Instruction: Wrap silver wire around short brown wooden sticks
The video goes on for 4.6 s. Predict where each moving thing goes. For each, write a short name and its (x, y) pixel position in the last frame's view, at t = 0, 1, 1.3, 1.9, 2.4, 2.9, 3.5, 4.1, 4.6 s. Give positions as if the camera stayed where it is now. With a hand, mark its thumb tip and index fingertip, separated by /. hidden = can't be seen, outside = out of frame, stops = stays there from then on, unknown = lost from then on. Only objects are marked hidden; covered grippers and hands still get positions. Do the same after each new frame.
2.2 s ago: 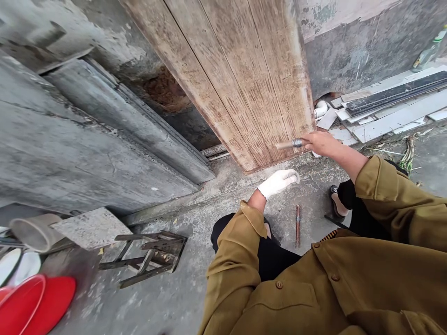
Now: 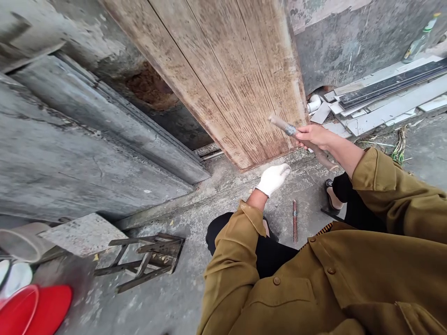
bent wooden stick wrapped with silver wire: (302, 138) (304, 129) (311, 123) (305, 139) (313, 168) (311, 168) (309, 167) (314, 170) (305, 132)
left hand: (289, 171)/(290, 174) (285, 163)/(292, 169) (293, 171)/(297, 174) (280, 167)/(282, 169) (287, 175)/(288, 176) (292, 174)/(294, 174) (271, 160)/(273, 165) (291, 174)/(290, 179) (279, 163)/(285, 165)
right hand: (292, 137)/(294, 139) (297, 128)/(300, 128) (304, 125)/(304, 124) (300, 145)/(291, 143) (318, 171)/(308, 173) unknown

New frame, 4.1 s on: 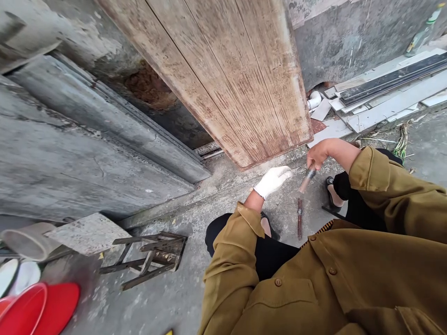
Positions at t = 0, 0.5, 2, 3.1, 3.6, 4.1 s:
bent wooden stick wrapped with silver wire: (314, 167) (305, 129) hidden (299, 152) (298, 133) (306, 163)
left hand: (291, 172)/(290, 177) (279, 161)/(285, 163) (288, 173)/(289, 176) (280, 172)/(280, 173) (283, 165)/(286, 170) (291, 175)/(291, 179)
right hand: (318, 168)/(313, 170) (297, 129)/(297, 132) unknown

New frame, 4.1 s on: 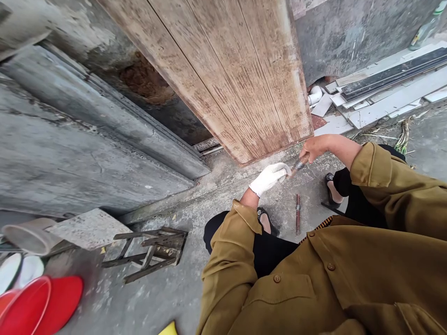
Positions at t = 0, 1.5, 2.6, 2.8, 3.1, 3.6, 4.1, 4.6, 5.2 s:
bent wooden stick wrapped with silver wire: (305, 159) (303, 163) (302, 164) (297, 152) (296, 142) (293, 136) (298, 141) (304, 169) (299, 146)
short reddish-brown stick with wire band: (298, 214) (298, 214) (304, 211) (303, 210) (303, 210) (307, 211) (309, 206) (294, 202) (301, 200)
left hand: (290, 171)/(290, 175) (287, 167)/(289, 169) (278, 161)/(279, 164) (284, 164)/(283, 167) (293, 173)/(295, 177) (282, 160)/(285, 166) (288, 169)/(287, 175) (272, 164)/(272, 169) (281, 166)/(279, 173)
right hand: (311, 161)/(304, 162) (311, 170)/(295, 167) (311, 171)/(295, 169) (304, 159)/(289, 154) (298, 149)/(292, 141) (292, 145)/(285, 143) (301, 147)/(296, 141) (313, 173)/(302, 175) unknown

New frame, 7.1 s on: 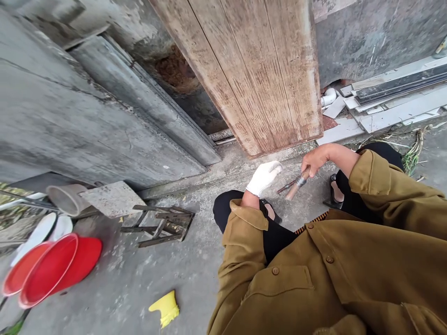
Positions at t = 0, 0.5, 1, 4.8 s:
bent wooden stick wrapped with silver wire: (306, 174) (301, 140) (303, 183) (300, 132)
short reddish-brown stick with wire band: (289, 184) (288, 182) (284, 180) (281, 194)
left hand: (280, 167)/(281, 171) (287, 173)/(286, 178) (282, 173)/(284, 175) (293, 172)/(293, 175)
right hand: (313, 176)/(309, 177) (299, 145)/(303, 146) (311, 186)/(310, 186) (296, 140)/(295, 139)

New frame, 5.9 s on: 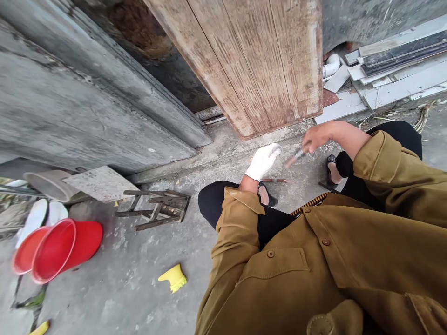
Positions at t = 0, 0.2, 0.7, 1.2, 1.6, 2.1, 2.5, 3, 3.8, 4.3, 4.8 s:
bent wooden stick wrapped with silver wire: (303, 155) (304, 161) (293, 127) (300, 152) (293, 126) (296, 142) (297, 115) (298, 145) (306, 153) (297, 128) (294, 130)
short reddish-brown stick with wire band: (274, 181) (274, 181) (274, 181) (274, 181) (274, 181) (281, 185) (286, 188) (291, 191) stops
left hand: (281, 150)/(283, 154) (278, 149)/(280, 153) (286, 150)/(286, 156) (281, 148)/(281, 153) (291, 155)/(290, 161) (285, 149)/(284, 155) (290, 155)/(290, 161) (286, 148)/(285, 155) (287, 151)/(285, 158) (275, 143)/(282, 149) (280, 146)/(284, 147)

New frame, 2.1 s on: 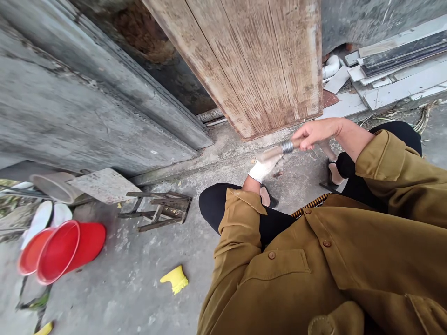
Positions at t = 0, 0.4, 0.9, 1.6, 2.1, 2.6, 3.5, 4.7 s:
bent wooden stick wrapped with silver wire: (297, 143) (298, 116) (298, 146) (306, 154) (297, 130) (294, 131) (309, 161) (299, 107)
short reddish-brown stick with wire band: (282, 186) (287, 189) (292, 192) (291, 188) (291, 191) (291, 191) hidden (296, 188)
left hand: (286, 150)/(284, 157) (291, 156)/(291, 162) (287, 149)/(285, 156) (288, 152)/(285, 159) (276, 145)/(283, 150) (280, 148)/(284, 148) unknown
right hand: (301, 153)/(300, 151) (292, 123)/(297, 125) (301, 153)/(298, 152) (312, 161)/(307, 161) (300, 136)/(300, 137) (295, 138)/(298, 137) (314, 160)/(310, 160) (294, 116)/(293, 119)

